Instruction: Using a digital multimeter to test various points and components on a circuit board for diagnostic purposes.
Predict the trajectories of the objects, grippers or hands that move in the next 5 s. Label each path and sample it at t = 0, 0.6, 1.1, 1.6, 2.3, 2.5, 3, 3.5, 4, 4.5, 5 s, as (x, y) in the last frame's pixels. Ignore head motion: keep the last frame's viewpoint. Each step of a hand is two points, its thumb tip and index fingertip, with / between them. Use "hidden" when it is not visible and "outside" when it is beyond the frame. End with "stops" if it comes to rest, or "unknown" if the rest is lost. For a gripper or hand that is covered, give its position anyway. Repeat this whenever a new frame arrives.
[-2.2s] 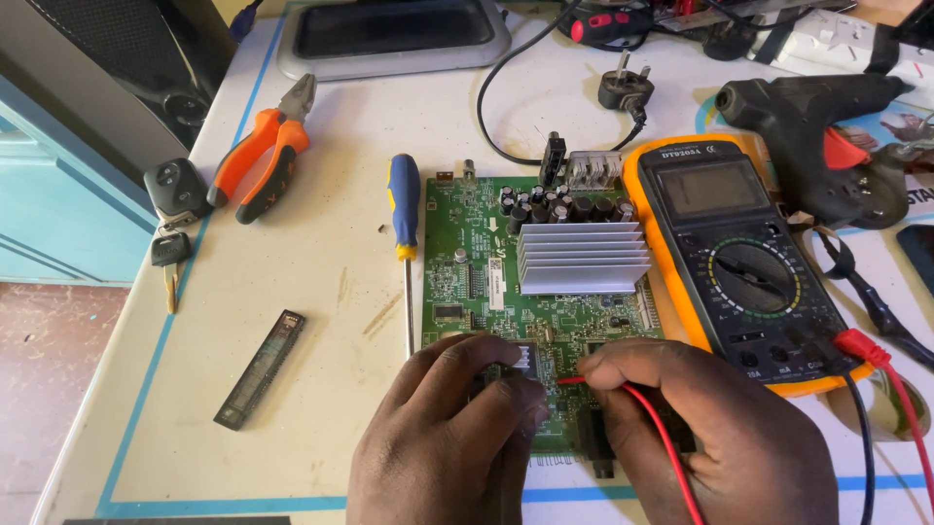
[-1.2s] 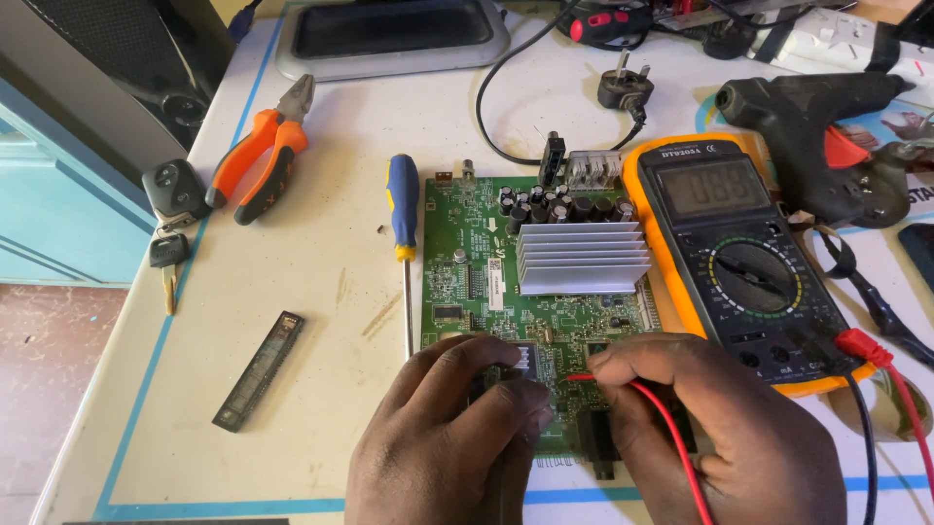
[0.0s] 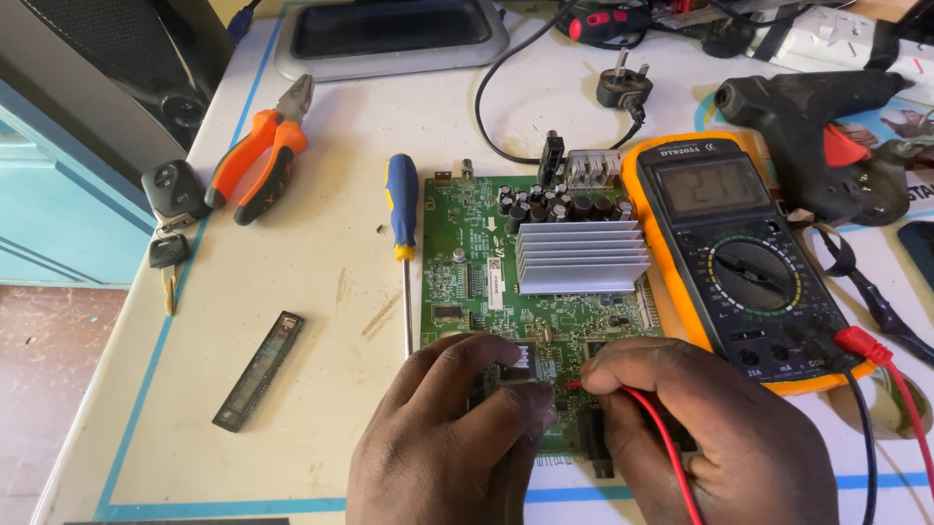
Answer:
red multimeter test lead: (625, 388) (635, 382) (634, 387) (633, 384) (636, 386) (636, 387) (645, 386) (638, 388) (639, 388) (632, 371) (650, 400)
left hand: (537, 406)/(546, 404) (559, 415)/(562, 389) (566, 416)/(565, 390) (563, 417)/(563, 394) (564, 416)/(561, 395) (562, 415)/(559, 394) (564, 416)/(559, 396) (562, 415)/(560, 393) (563, 417)/(560, 395) (562, 417)/(563, 393) (545, 412)/(561, 405)
right hand: (618, 404)/(591, 383) (635, 399)/(602, 377) (636, 401)/(600, 386) (627, 394)/(598, 378) (635, 398)/(597, 383) (638, 402)/(597, 386) (645, 407)/(603, 384) (636, 402)/(598, 387) (642, 408)/(598, 390) (631, 388)/(607, 358) (627, 388)/(605, 390)

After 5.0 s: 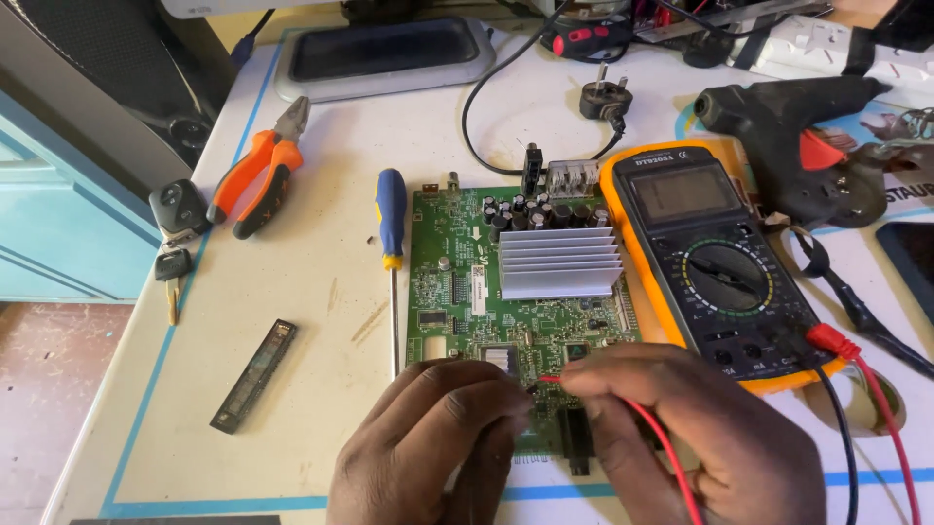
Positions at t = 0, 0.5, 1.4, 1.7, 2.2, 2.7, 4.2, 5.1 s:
red multimeter test lead: (613, 395) (631, 395) (574, 420) stops
black multimeter test lead: (528, 389) (447, 478) (464, 469) (462, 477) hidden hidden hidden hidden
left hand: (509, 407)/(526, 401) (468, 465)/(481, 465) (467, 433)/(487, 425) (467, 427)/(487, 423) (476, 421)/(496, 431) (481, 425)/(500, 434) (488, 419)/(501, 435) (478, 415)/(498, 434)
right hand: (593, 385)/(570, 387) (612, 398)/(618, 390) (554, 421)/(557, 418) (556, 419)/(554, 430) (555, 418)/(552, 434) (556, 417)/(549, 427) (572, 437)/(553, 435) (565, 428)/(548, 432)

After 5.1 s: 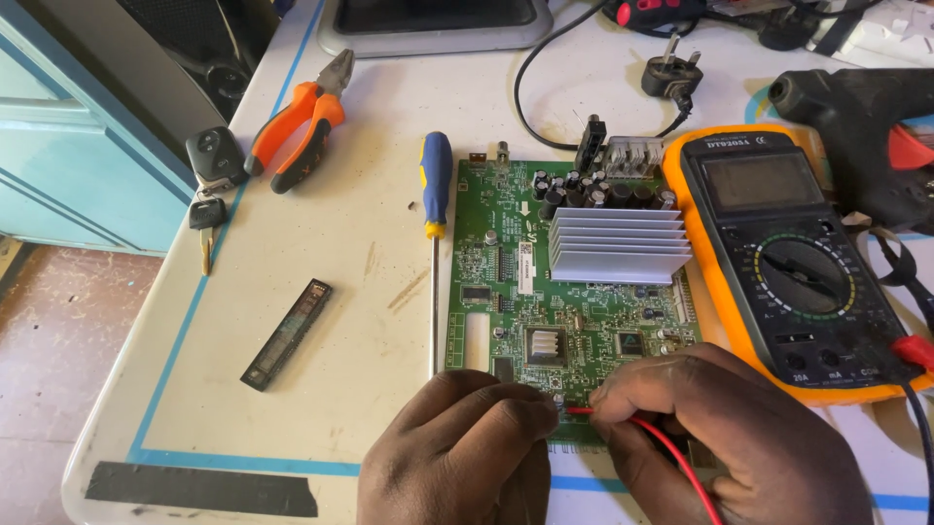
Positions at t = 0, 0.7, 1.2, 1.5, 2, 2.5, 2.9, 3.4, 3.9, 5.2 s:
left hand: (530, 400)/(551, 423) (547, 407)/(563, 428) (552, 407)/(561, 432) (548, 405)/(560, 427) (550, 406)/(561, 429) (556, 409)/(567, 428) (550, 405)/(563, 428) stops

